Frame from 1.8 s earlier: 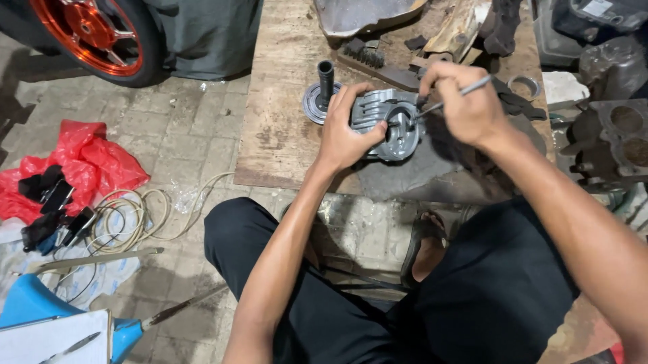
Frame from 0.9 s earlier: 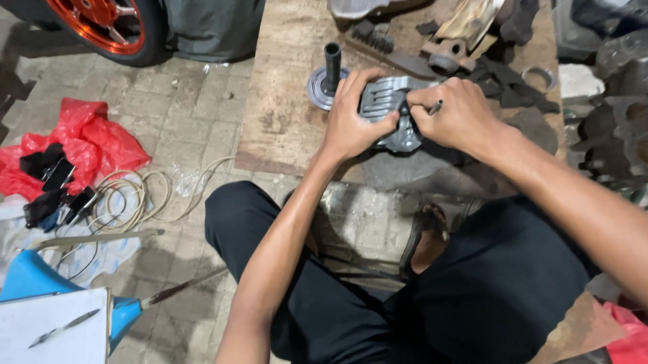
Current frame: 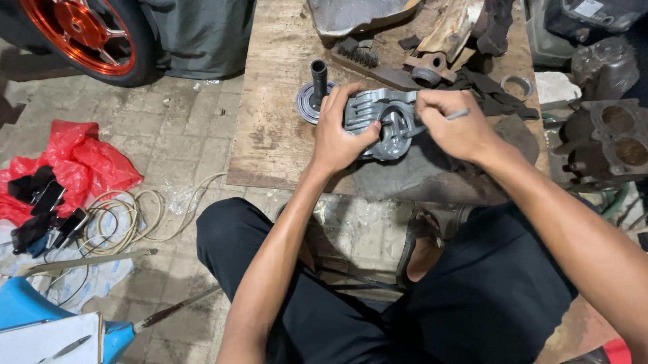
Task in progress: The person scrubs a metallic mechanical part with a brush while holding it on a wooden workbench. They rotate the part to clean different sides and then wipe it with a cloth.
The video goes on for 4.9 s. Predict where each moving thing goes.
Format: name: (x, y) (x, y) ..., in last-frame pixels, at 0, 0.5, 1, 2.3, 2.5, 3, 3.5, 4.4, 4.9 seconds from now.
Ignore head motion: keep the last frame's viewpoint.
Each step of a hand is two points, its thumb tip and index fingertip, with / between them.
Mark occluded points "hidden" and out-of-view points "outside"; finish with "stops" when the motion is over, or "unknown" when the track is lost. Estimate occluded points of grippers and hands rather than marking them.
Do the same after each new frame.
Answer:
thin gray-handled brush: (443, 120) (416, 143) (425, 116) (428, 122) (433, 115) (420, 139) (417, 147) (438, 113) (431, 129)
right hand: (428, 111)/(424, 124) (406, 122)/(407, 135) (416, 109)/(409, 122) (424, 107)/(425, 120) (422, 104)/(419, 120) (412, 121)/(417, 137) (404, 123)/(412, 141) (423, 108)/(422, 125) (424, 113)/(416, 125)

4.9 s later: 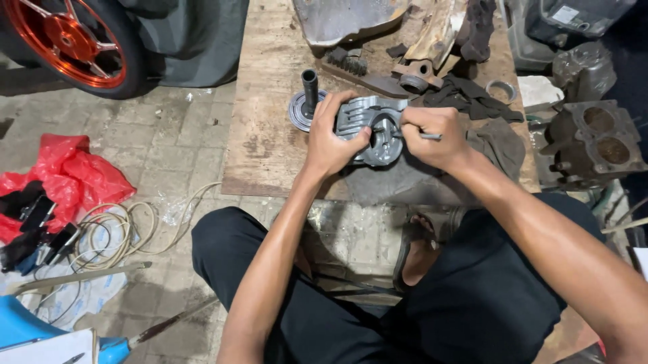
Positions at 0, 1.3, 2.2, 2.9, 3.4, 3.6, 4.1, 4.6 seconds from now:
thin gray-handled brush: (419, 134) (426, 132) (415, 166) (421, 134) (410, 141) (414, 145) stops
right hand: (413, 119)/(405, 131) (415, 119)/(414, 137) (399, 137)/(402, 154) (414, 130)/(401, 137) (408, 126)/(414, 144) (413, 128)/(416, 147) stops

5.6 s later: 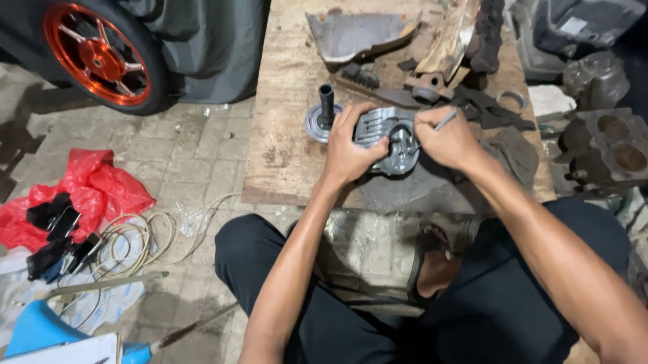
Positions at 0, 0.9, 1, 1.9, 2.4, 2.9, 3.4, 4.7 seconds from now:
thin gray-handled brush: (436, 127) (435, 137) (430, 140) (427, 149) (428, 155) (430, 158) (429, 151) (427, 136)
right hand: (422, 128)/(425, 142) (423, 131)/(423, 147) (422, 130)/(423, 146) (419, 135)/(416, 149) (420, 136)/(418, 154) (420, 138)/(414, 154) (423, 134)/(418, 150) (417, 122)/(417, 137)

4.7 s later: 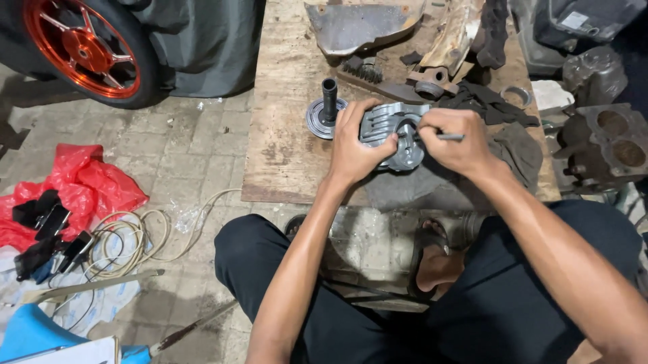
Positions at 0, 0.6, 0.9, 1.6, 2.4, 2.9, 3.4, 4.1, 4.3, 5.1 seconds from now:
thin gray-handled brush: (438, 136) (462, 128) (429, 146) (451, 149) (455, 126) (444, 127) (443, 130) (476, 153) (490, 135) (437, 168)
left hand: (397, 140)/(382, 102) (394, 140)/(379, 99) (392, 138)/(371, 102) (391, 136)/(372, 101) (393, 139)/(380, 103) (396, 141)/(384, 103) (395, 140)/(387, 102) (392, 137)/(383, 99) (391, 137)/(382, 100) (392, 137)/(368, 104)
right hand: (429, 121)/(428, 137) (452, 120)/(441, 134) (423, 136)/(403, 133) (440, 136)/(438, 151) (441, 125)/(441, 144) (436, 124)/(429, 139) (439, 122)/(439, 138) (465, 136)/(447, 145) (485, 124)/(464, 106) (431, 150)/(423, 158)

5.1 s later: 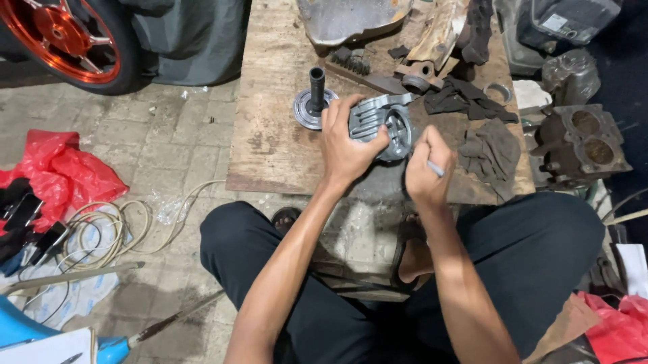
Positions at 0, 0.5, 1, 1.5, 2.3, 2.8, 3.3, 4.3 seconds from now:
thin gray-handled brush: (427, 163) (423, 163) (430, 162) (422, 159) (428, 150) (432, 144) (470, 105) (431, 123)
right hand: (423, 145)/(414, 153) (420, 146)/(415, 146) (423, 147)/(418, 152) (421, 142)/(413, 140) (424, 135)/(417, 138) (425, 131)/(415, 138) (451, 112)/(448, 109) (421, 114)/(426, 129)

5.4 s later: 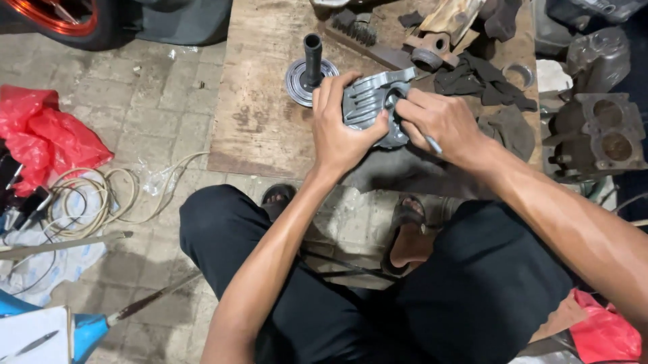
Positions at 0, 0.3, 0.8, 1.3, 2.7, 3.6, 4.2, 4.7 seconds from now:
finned silver cylinder head: (377, 107) (385, 109) stops
thin gray-handled brush: (423, 134) (445, 126) (432, 130) (455, 115) (443, 119) (452, 136) (435, 137) (431, 149)
left hand: (388, 115)/(361, 75) (393, 118)/(366, 77) (393, 118)/(367, 78) (393, 118)/(368, 78) (396, 120)/(369, 81) (396, 120)/(366, 79) (394, 118)/(366, 79) (404, 123)/(373, 79)
right hand: (402, 115)/(409, 118) (437, 109)/(446, 127) (409, 111)/(418, 111) (445, 102)/(438, 120) (431, 108)/(422, 111) (446, 128)/(428, 128) (428, 129)/(431, 146) (422, 133)/(423, 146)

